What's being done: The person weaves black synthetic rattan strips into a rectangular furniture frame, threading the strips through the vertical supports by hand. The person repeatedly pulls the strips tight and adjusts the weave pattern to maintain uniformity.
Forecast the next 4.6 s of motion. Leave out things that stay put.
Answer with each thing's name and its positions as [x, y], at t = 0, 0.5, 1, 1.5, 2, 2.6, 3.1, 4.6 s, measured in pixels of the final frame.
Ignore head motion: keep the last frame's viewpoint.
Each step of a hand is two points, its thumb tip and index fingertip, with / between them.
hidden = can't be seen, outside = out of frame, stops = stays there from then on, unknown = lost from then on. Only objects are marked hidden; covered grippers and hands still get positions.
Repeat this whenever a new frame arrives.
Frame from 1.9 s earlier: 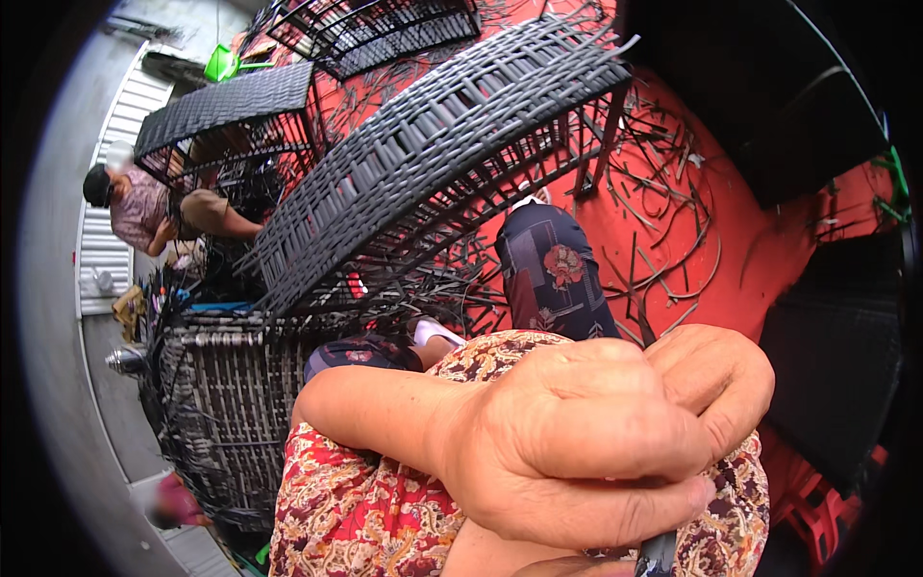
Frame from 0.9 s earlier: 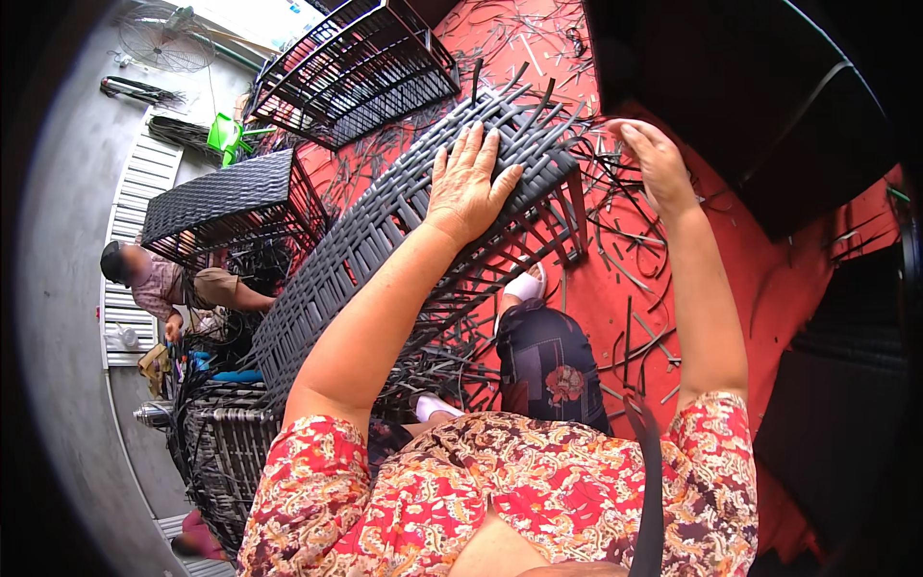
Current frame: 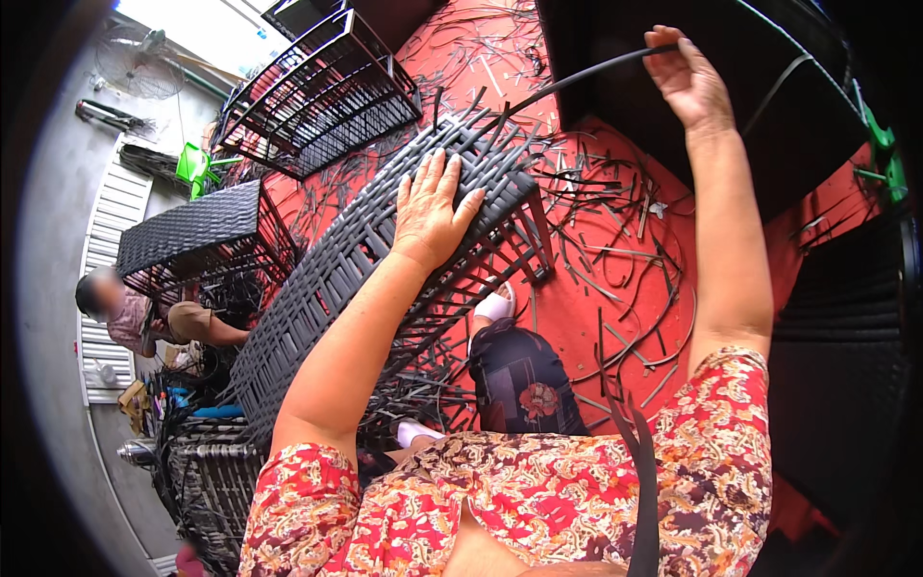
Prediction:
long black rattan strip: [591, 69] [656, 70] [666, 52] [660, 36] [638, 36] [663, 55] [687, 40] [663, 184]
right hand: [681, 41]/[669, 32] [791, 70]/[779, 56] [810, 37]/[790, 16] outside outside [752, 22]/[729, 0] [759, 26]/[737, 3] [719, 194]/[712, 189]

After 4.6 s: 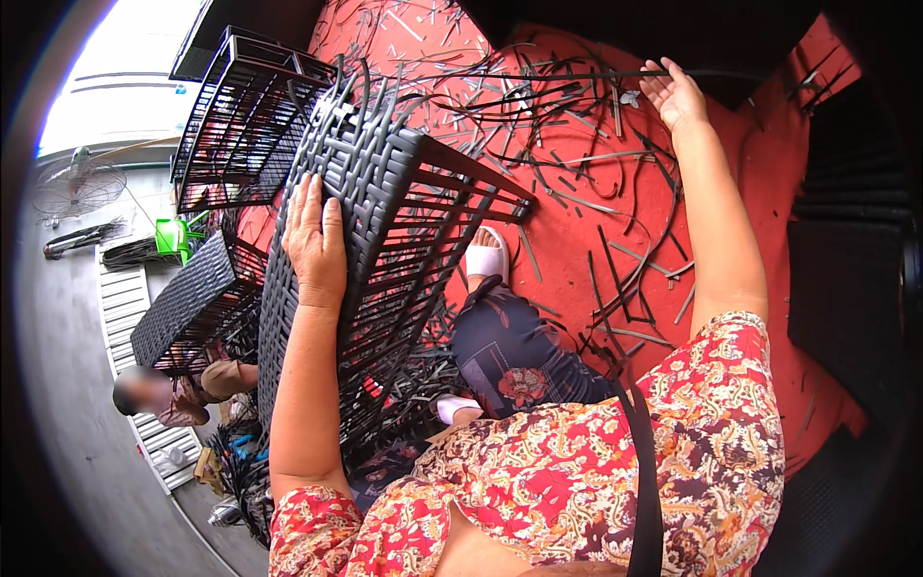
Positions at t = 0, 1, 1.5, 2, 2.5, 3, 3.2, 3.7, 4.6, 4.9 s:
long black rattan strip: [606, 74] [441, 102] [426, 47] [439, 28] [448, 50] [464, 79] [464, 98] [422, 80] outside outside
left hand: [332, 202]/[316, 178] [337, 204]/[319, 180] [345, 204]/[326, 180] [353, 201]/[331, 178] [356, 196]/[334, 174] [359, 191]/[337, 171] unknown
right hand: [671, 64]/[661, 61] [459, 85]/[427, 136] [441, 15]/[392, 45] [447, 7]/[415, 26] [479, 40]/[454, 52] [465, 63]/[451, 72] [486, 91]/[475, 99] [425, 100]/[412, 99] unknown

